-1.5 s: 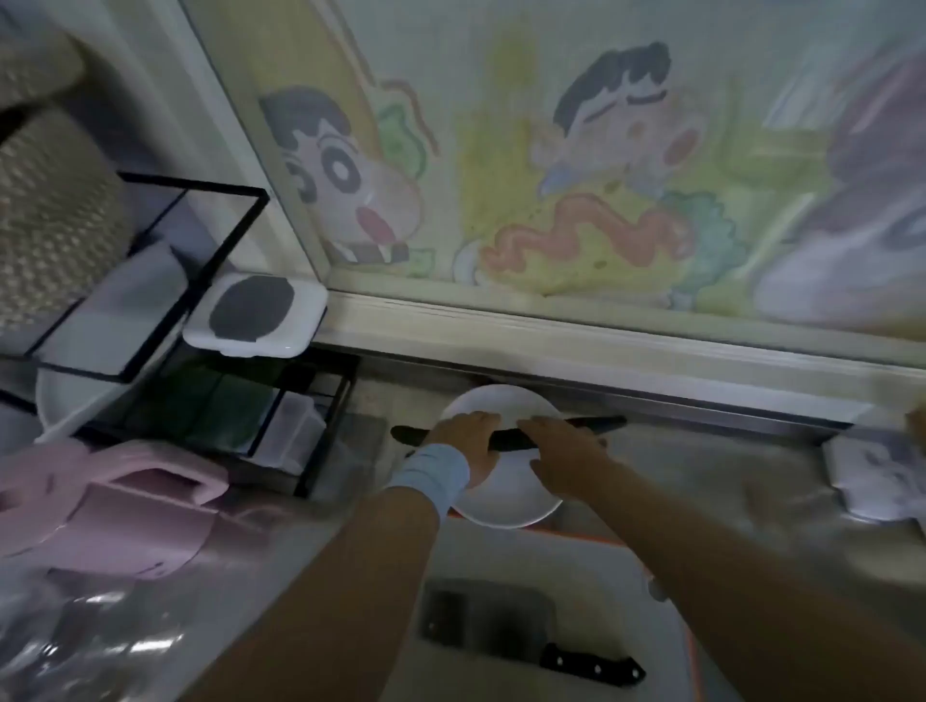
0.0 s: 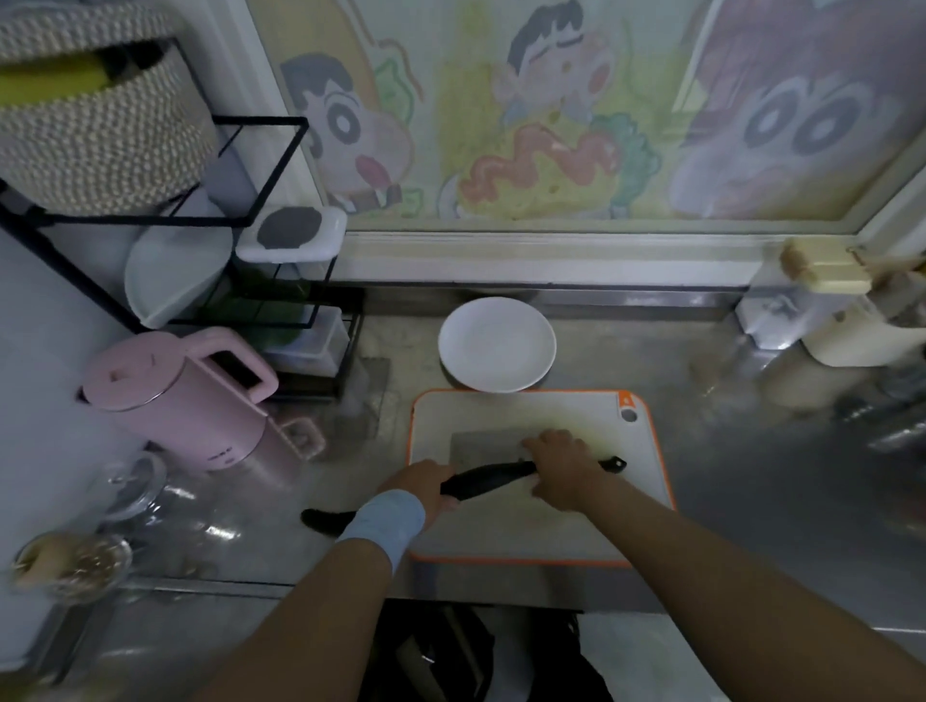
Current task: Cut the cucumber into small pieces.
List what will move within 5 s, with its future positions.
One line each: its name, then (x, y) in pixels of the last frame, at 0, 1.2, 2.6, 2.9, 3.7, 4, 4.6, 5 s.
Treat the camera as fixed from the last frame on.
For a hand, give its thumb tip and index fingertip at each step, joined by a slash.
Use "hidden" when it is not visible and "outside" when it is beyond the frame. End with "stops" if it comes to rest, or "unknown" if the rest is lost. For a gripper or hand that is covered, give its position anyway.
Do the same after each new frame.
kitchen cleaver with black handle: (506, 449) (499, 421) (500, 419) (503, 419) (509, 385) (517, 369) (470, 384) (480, 392)
dark green cucumber: (451, 486) (423, 503) (422, 507) (423, 503) (426, 500) stops
small cucumber tip: hidden hidden hidden hidden (509, 427) (514, 427) (437, 396) (438, 405)
left hand: (459, 497)/(452, 479) (472, 477)/(466, 449) (488, 463)/(497, 437) (488, 453)/(500, 428) (504, 440)/(491, 427) (512, 421)/(501, 419) (433, 403)/(433, 398) (442, 421)/(430, 407)
right hand: (533, 485)/(525, 444) (532, 435)/(525, 436) (536, 446)/(531, 439) (536, 447)/(534, 450) (541, 411)/(546, 423) (548, 394)/(545, 407) (501, 402)/(497, 409) (511, 411)/(512, 421)

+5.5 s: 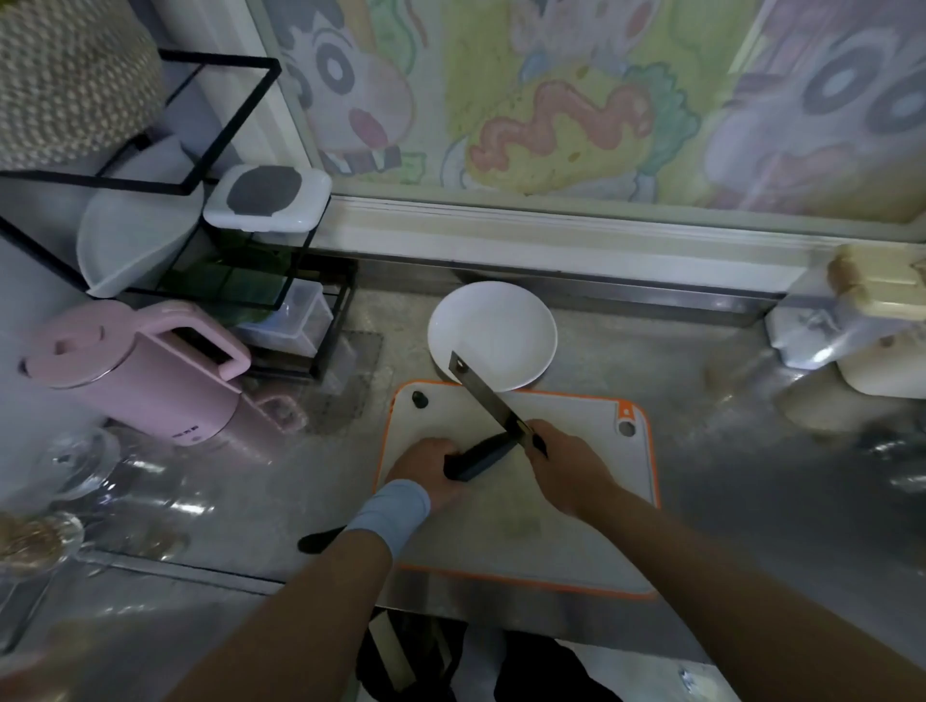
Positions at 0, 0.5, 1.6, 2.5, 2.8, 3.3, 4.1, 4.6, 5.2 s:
kitchen cleaver with black handle: (491, 398) (494, 417) (484, 451) (469, 430) (459, 444) (456, 473) (444, 457) (435, 441) (414, 494)
dark green cucumber: (427, 483) (448, 486) (454, 477) (448, 490) (456, 493) (450, 501) (416, 512) (419, 524) (417, 530)
left hand: (464, 478)/(453, 477) (470, 488)/(464, 468) (468, 476)/(464, 460) (421, 512)/(417, 497) (452, 517)/(442, 495) (434, 510)/(436, 494) (399, 531)/(406, 522) (406, 546)/(409, 509) (407, 539)/(408, 515)
right hand: (531, 437)/(523, 438) (532, 460)/(529, 459) (528, 499)/(519, 481) (503, 470)/(507, 478) (494, 489)/(501, 499) (492, 517)/(495, 519) (481, 504)/(483, 501) (465, 485)/(473, 497) (446, 549)/(451, 559)

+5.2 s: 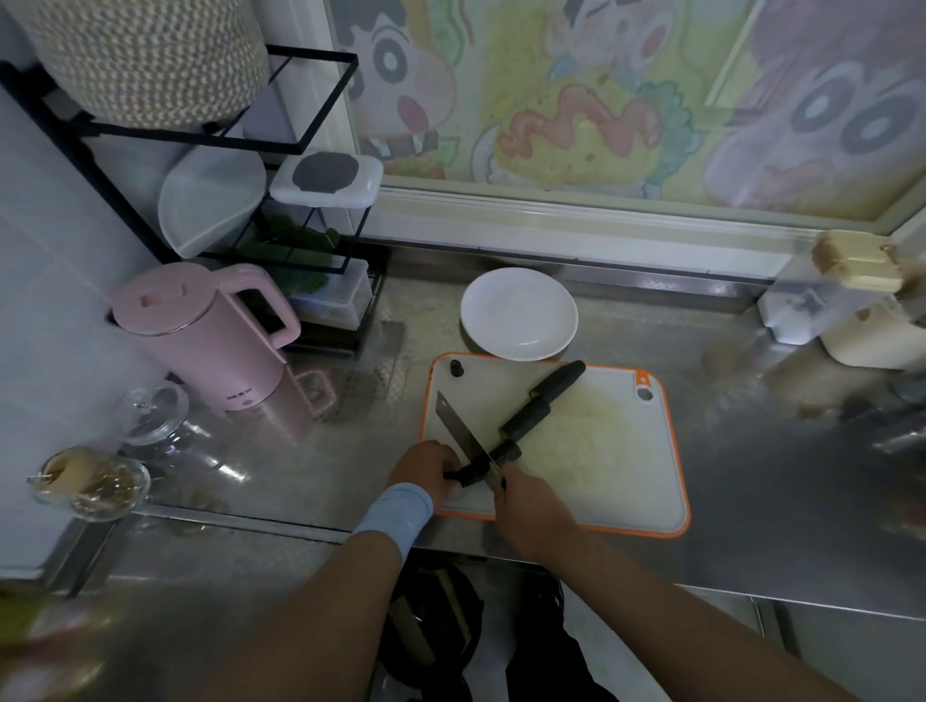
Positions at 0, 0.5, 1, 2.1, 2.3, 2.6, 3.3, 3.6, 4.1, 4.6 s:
kitchen cleaver with black handle: (467, 439) (458, 431) (455, 407) (461, 439) (464, 439) (468, 442) (442, 427) (463, 379) (485, 360) (502, 332)
dark green cucumber: (467, 475) (458, 472) (439, 453) (444, 469) (443, 467) (444, 466) (439, 467) (445, 458) stops
left hand: (458, 483)/(456, 465) (455, 475)/(449, 465) (446, 450)/(447, 424) (443, 473)/(444, 474) (443, 469)/(444, 466) (441, 468)/(444, 459) (441, 470)/(441, 456) (439, 447)/(441, 449) (457, 446)/(448, 442) (442, 382)/(449, 378)
right hand: (499, 485)/(504, 494) (490, 487)/(491, 484) (478, 441)/(480, 447) (490, 463)/(483, 459) (493, 463)/(481, 453) (498, 467)/(485, 457) (476, 471)/(475, 465) (491, 415)/(492, 424) (508, 395)/(508, 403) (521, 374)/(521, 382)

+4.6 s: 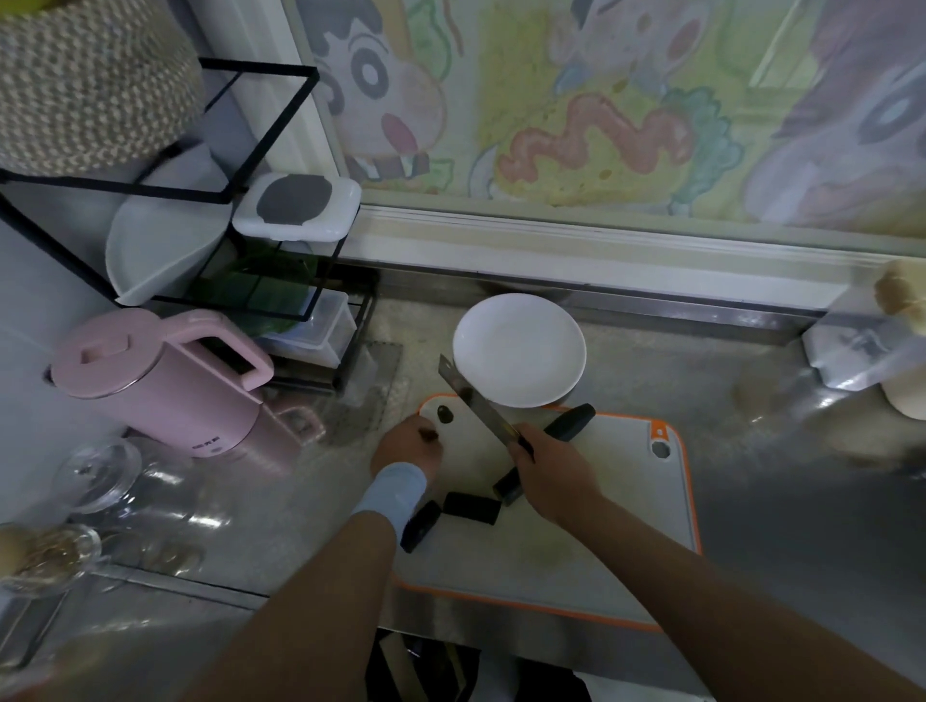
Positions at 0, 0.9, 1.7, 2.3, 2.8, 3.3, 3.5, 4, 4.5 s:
kitchen cleaver with black handle: (480, 405) (582, 386) (618, 436) (607, 443) stops
dark green cucumber: (420, 527) (420, 527) (420, 527) (420, 527) (420, 527) (420, 527) (420, 527) (432, 521) (479, 482)
tapered cucumber section: (570, 423) (567, 425) (511, 432) (518, 441) (531, 423) (537, 428) (551, 431) stops
cucumber section: (509, 485) (509, 485) (509, 485) (495, 455) (488, 429) (489, 421) (479, 420) stops
cucumber section: (472, 507) (472, 507) (472, 507) (472, 507) (472, 507) (472, 507) (472, 507) (485, 467) (486, 437)
left hand: (425, 436)/(434, 428) (553, 436)/(553, 422) (482, 429)/(495, 409) (500, 474)/(478, 409) (473, 434)/(477, 441) (462, 422)/(485, 402) (442, 453)/(451, 443) (424, 542)/(428, 515) (467, 475)/(487, 471)
right hand: (511, 439)/(511, 446) (620, 431)/(605, 412) (636, 497)/(625, 483) (565, 460)/(570, 438) (561, 440)/(546, 412) (559, 438)/(544, 416) (480, 484)/(476, 462) (493, 480)/(491, 463) (498, 441)/(493, 423)

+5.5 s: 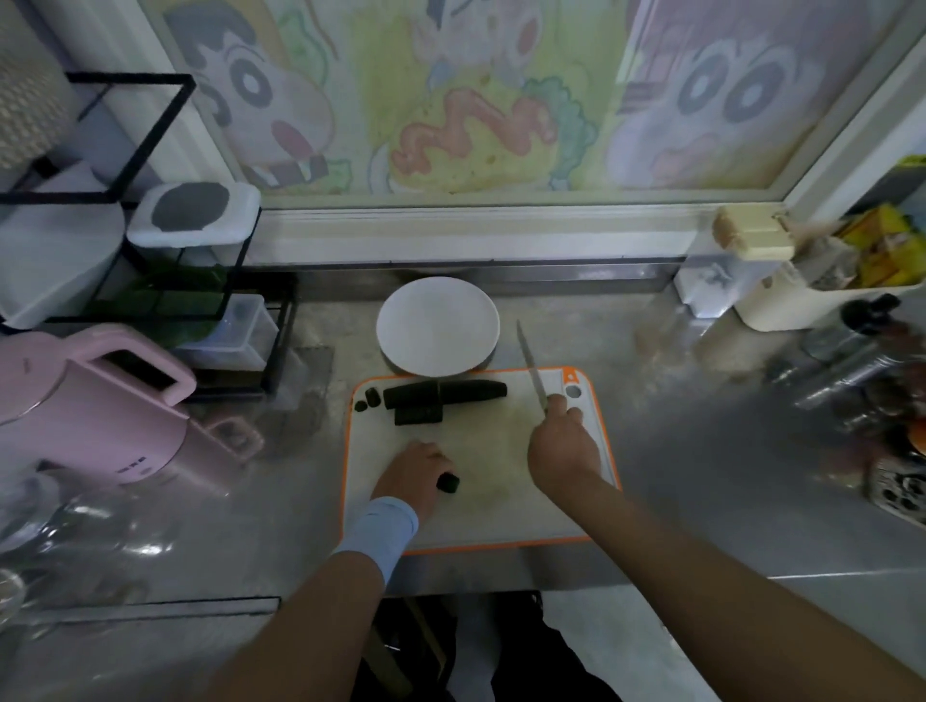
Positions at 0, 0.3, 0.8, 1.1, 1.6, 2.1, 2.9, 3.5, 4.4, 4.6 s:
kitchen cleaver with black handle: (534, 375) (442, 422) (435, 448) (431, 451) (427, 452) (428, 455) (420, 457) (410, 455) (413, 412) (427, 400)
dark green cucumber: (446, 482) (439, 476) (440, 474) (447, 479) (446, 481) (448, 481) (445, 483) (443, 482) (405, 479) (409, 480)
left hand: (436, 471)/(456, 459) (427, 484)/(435, 476) (435, 492)/(441, 483) (440, 486)/(445, 474) (439, 482)/(441, 478) (438, 481)/(438, 480) (438, 485)/(440, 485) (438, 485)/(443, 482) (394, 476)/(402, 467) (408, 447)/(421, 430)
right hand: (551, 428)/(552, 407) (476, 447)/(479, 452) (475, 466)/(471, 466) (472, 471)/(465, 466) (475, 472)/(466, 467) (479, 476)/(475, 474) (478, 473)/(468, 468) (458, 481)/(453, 470) (454, 433)/(457, 437) (464, 424)/(466, 430)

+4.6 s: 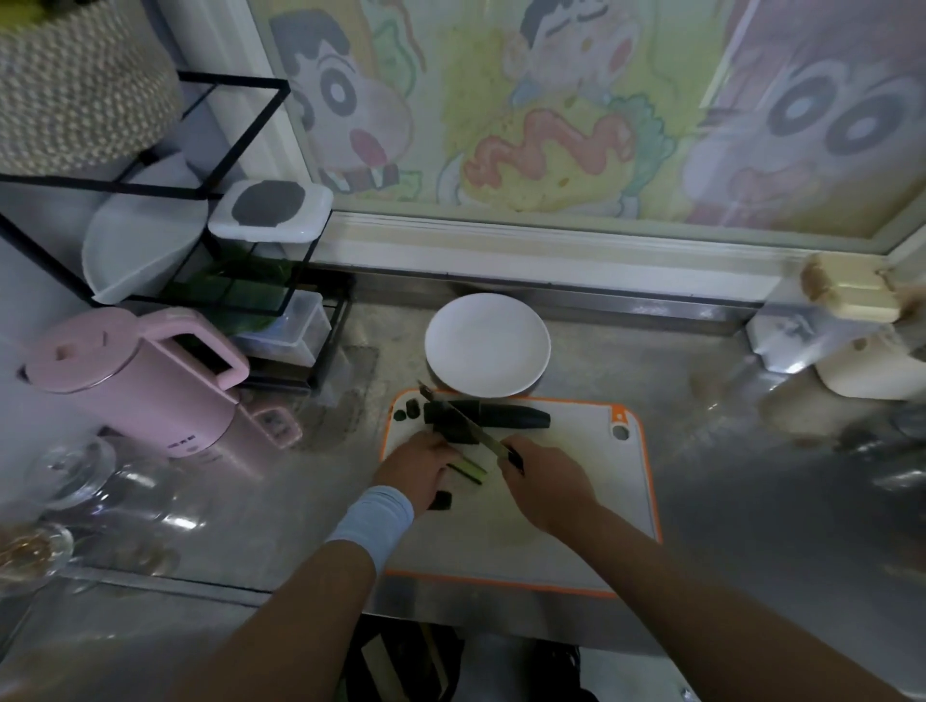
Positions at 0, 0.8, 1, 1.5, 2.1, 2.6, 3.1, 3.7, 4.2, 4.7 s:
kitchen cleaver with black handle: (469, 424) (454, 431) (464, 429) (482, 414) (481, 452) (479, 455) (471, 458) (471, 460) (470, 460) (453, 454)
dark green cucumber: (438, 501) (435, 500) (424, 481) (402, 472) stops
cucumber section: (454, 433) (454, 433) (454, 433) (468, 443) (488, 487) (483, 485) stops
halved cucumber piece: (467, 469) hidden hidden hidden (409, 457) stops
left hand: (442, 466)/(457, 451) (435, 509)/(446, 472) (408, 481)/(436, 457) (452, 451)/(471, 419) (485, 499)/(491, 491) (477, 495)/(482, 488) stops
right hand: (503, 454)/(505, 460) (485, 462)/(490, 461) (496, 465)/(501, 465) (518, 445)/(518, 444) (520, 473)/(518, 479) (520, 480)/(516, 482) (515, 483)/(513, 487) (522, 487)/(516, 485) (523, 493)/(515, 490) (493, 488)/(495, 486)

